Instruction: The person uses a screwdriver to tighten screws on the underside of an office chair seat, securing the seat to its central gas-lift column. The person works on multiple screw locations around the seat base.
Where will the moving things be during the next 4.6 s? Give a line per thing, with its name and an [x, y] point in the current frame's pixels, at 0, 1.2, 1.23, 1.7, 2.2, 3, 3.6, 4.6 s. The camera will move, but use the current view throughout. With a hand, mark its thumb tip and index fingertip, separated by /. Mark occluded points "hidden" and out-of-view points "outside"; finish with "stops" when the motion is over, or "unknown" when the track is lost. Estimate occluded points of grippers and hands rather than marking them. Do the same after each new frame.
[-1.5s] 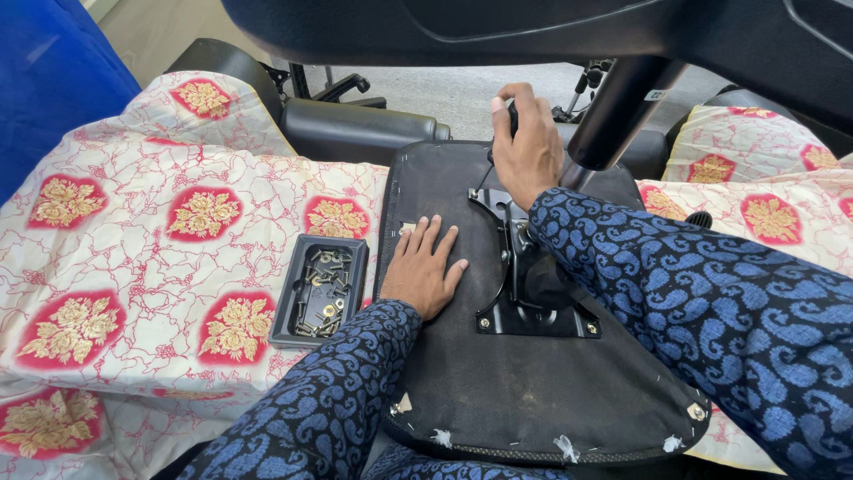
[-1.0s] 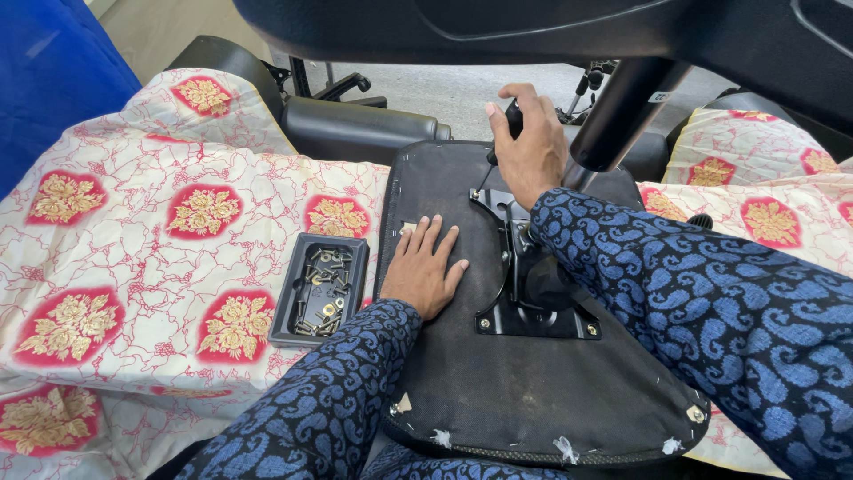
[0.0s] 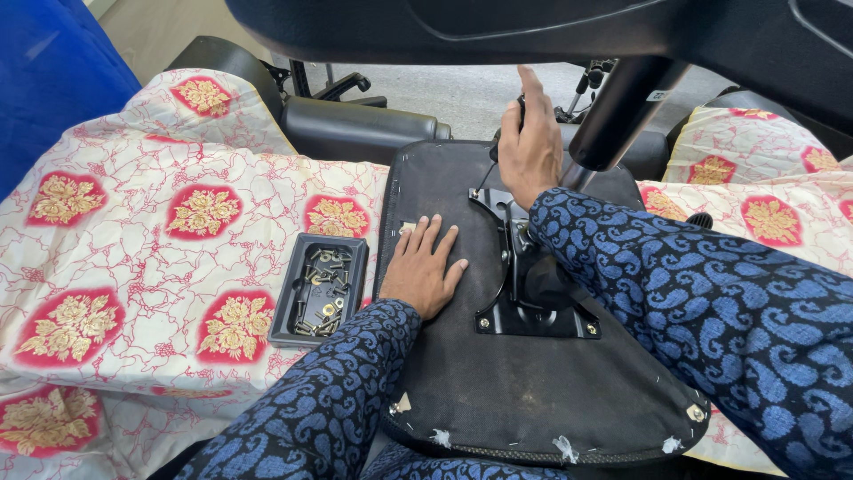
right hand: [515, 102]/[525, 65] [520, 97]/[522, 74] [517, 98]/[521, 73] [513, 102]/[520, 79] [502, 103]/[504, 96] [500, 111]/[511, 71] [510, 111]/[519, 72] [515, 98]/[514, 88]

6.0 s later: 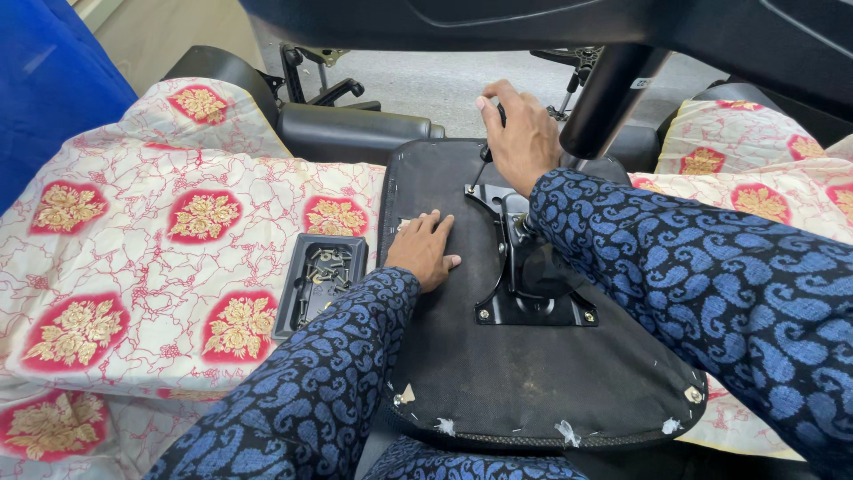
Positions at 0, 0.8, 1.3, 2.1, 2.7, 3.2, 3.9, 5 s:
black-handled screwdriver: [489, 147] [495, 145] [493, 144] [492, 141] [491, 146] [490, 143] [488, 147] [743, 262]
right hand: [484, 103]/[491, 95] [506, 105]/[513, 74] [503, 99]/[518, 74] [492, 109]/[508, 80] [488, 115]/[501, 97] [488, 112]/[503, 87] [479, 130]/[491, 108] [750, 298]/[732, 277]

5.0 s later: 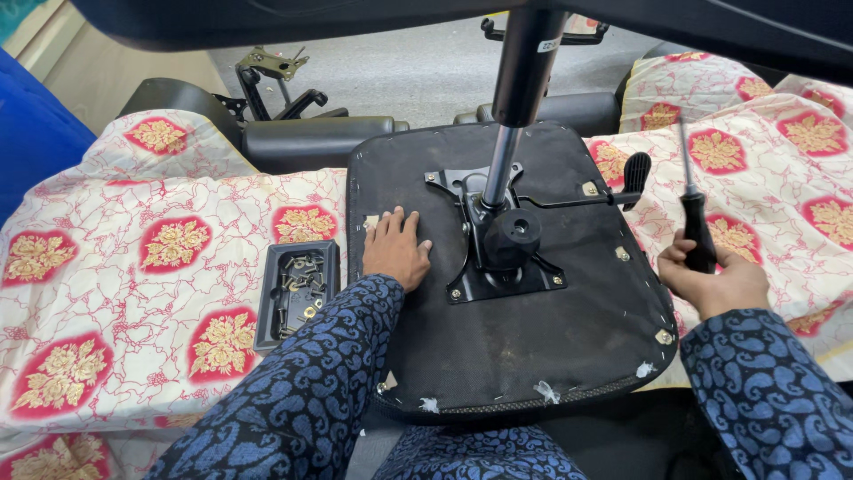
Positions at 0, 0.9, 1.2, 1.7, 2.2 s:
black-handled screwdriver: [694, 211] [652, 242] stops
left hand: [428, 244]/[412, 211] [428, 247]/[412, 214] [431, 252]/[414, 219] [432, 254]/[417, 225] [441, 281]/[428, 250]
right hand: [706, 244]/[688, 227] [650, 266]/[667, 274] [681, 253]/[682, 243] [574, 248]/[568, 255] [557, 264]/[564, 268]

